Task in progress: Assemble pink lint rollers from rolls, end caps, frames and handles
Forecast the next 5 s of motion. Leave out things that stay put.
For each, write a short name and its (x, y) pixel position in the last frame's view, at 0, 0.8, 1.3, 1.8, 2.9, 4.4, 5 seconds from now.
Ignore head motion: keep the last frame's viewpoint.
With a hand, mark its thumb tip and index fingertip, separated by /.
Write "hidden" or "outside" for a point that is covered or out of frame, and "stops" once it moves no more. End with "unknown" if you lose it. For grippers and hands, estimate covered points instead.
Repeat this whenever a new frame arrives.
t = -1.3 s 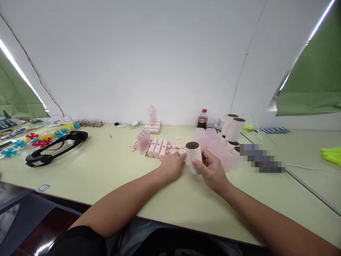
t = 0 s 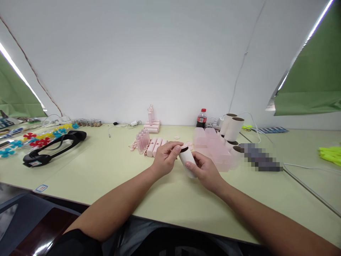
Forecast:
white paper lint roll: (188, 161) (188, 161) (189, 166) (190, 165) (190, 166) (192, 160) (194, 150)
round pink end cap: (183, 147) (185, 147) (189, 151) (190, 150) (190, 151) (198, 146) hidden
left hand: (179, 146)/(183, 146) (178, 148)/(183, 143) (178, 150)/(185, 141) (172, 157)/(173, 159) (182, 151)/(186, 146) (178, 144)/(180, 147) (177, 146)/(173, 140)
right hand: (184, 161)/(183, 159) (185, 160)/(184, 159) (185, 159)/(187, 160) (187, 159)/(188, 159) (187, 158)/(187, 158) (196, 151)/(197, 147) (204, 145)/(208, 149)

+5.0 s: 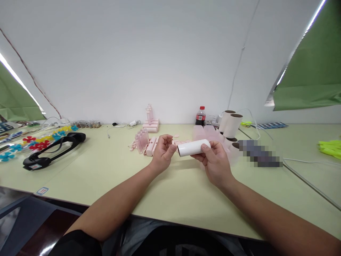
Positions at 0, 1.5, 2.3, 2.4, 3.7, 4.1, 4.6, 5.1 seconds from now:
white paper lint roll: (193, 148) (185, 149) (183, 159) (183, 159) (194, 154) (200, 151) (199, 151) (205, 152)
round pink end cap: (174, 144) (172, 144) (176, 145) (176, 145) (202, 144) (213, 142) (211, 142) (221, 147)
left hand: (175, 145)/(172, 139) (172, 142)/(169, 140) (178, 146)/(179, 141) (179, 147)/(179, 138) (180, 151)/(186, 143) (178, 149)/(182, 142) (183, 162)/(191, 153) (192, 165)/(192, 153)
right hand: (203, 142)/(207, 147) (193, 147)/(197, 153) (181, 160)/(180, 160) (181, 160)/(181, 159) (203, 145)/(187, 148) (216, 141)/(195, 145) (216, 138)/(193, 147) (220, 141)/(203, 145)

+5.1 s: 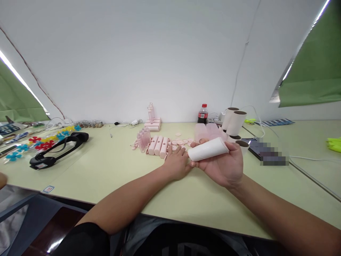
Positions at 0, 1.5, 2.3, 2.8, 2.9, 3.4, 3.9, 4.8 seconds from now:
white paper lint roll: (208, 150) (196, 157) (196, 158) (195, 159) (195, 159) (195, 160) (198, 155) (199, 153)
round pink end cap: (224, 145) (206, 155) (204, 158) (203, 159) (203, 159) (203, 159) (209, 153) (212, 148)
pink lint roller frame: (169, 146) (166, 144) (166, 142) (165, 143) (165, 143) (165, 134) (184, 127) (188, 131)
left hand: (194, 164)/(194, 151) (169, 147)/(161, 149) (168, 148)/(166, 145) (167, 147)/(165, 145) (167, 147)/(164, 144) (163, 140)/(161, 139) (176, 141)/(171, 144) (179, 145)/(175, 144)
right hand: (223, 139)/(205, 143) (205, 154)/(190, 152) (203, 156)/(188, 154) (202, 158)/(188, 155) (202, 158)/(187, 155) (201, 158)/(187, 155) (208, 151)/(193, 150) (212, 145)/(195, 147)

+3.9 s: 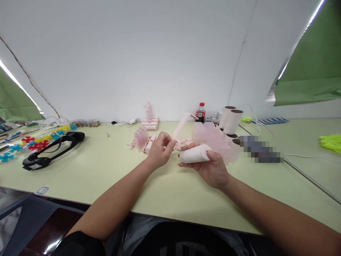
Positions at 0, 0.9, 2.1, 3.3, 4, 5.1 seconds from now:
round pink end cap: (206, 152) (209, 147) (212, 146) (209, 145) hidden hidden
pink lint roller frame: (181, 126) (185, 129) (187, 133) (187, 140) (190, 145) (190, 143)
left hand: (174, 140)/(169, 143) (177, 144)/(172, 143) (177, 146)/(172, 144) (177, 151)/(176, 142) (180, 152)/(183, 147) (184, 149)/(189, 146)
right hand: (206, 150)/(190, 148) (210, 144)/(192, 146) (212, 140)/(194, 143) (209, 140)/(192, 145) (208, 138)/(190, 140) (205, 139)/(188, 140)

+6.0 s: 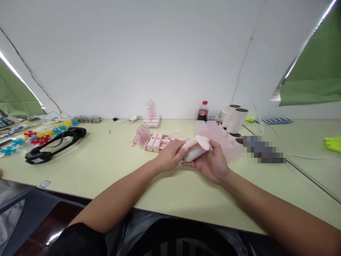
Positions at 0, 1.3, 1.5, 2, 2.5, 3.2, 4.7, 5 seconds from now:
white paper lint roll: (195, 152) (190, 159) (189, 159) (189, 162) (188, 165) (189, 165) (185, 169) (184, 169)
pink lint roller frame: (192, 143) (187, 150) (186, 148) (189, 151) (188, 155) (188, 153) (180, 161) (178, 165)
left hand: (188, 149)/(190, 149) (192, 156)/(189, 147) (189, 152)/(187, 145) (193, 158)/(190, 147) (192, 157)/(195, 150) (192, 157)/(196, 149) (190, 154)/(189, 152) (190, 153)/(189, 153)
right hand: (206, 138)/(189, 140) (196, 143)/(181, 151) (196, 144)/(179, 153) (194, 147)/(181, 154) (192, 146)/(180, 157) (192, 146)/(181, 157) (189, 147)/(177, 161) (188, 147)/(175, 160)

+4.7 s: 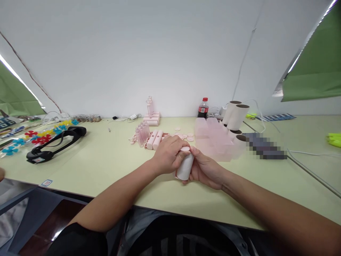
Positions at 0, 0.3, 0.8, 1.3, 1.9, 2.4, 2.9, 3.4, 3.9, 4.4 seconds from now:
white paper lint roll: (185, 166) (184, 167) (184, 167) (184, 169) (183, 170) (184, 170) (183, 170) (187, 164) (194, 154) (189, 158)
pink lint roller frame: (180, 159) (178, 163) (184, 150) hidden hidden hidden hidden (180, 159) (186, 154) (181, 150)
left hand: (190, 152)/(189, 150) (190, 151)/(189, 151) (190, 153)/(191, 151) (190, 151)/(190, 153) (188, 149)/(188, 157) (189, 149)/(188, 157) (189, 148)/(187, 157) (180, 140)/(187, 146) (183, 142)/(185, 127) (193, 153)/(186, 142)
right hand: (189, 145)/(177, 159) (188, 145)/(175, 158) (188, 147)/(176, 158) (186, 152)/(178, 167) (186, 153)/(182, 170) (186, 153)/(184, 172) (186, 154)/(182, 172) (196, 145)/(177, 158) (192, 144)/(181, 154) (188, 146)/(182, 153)

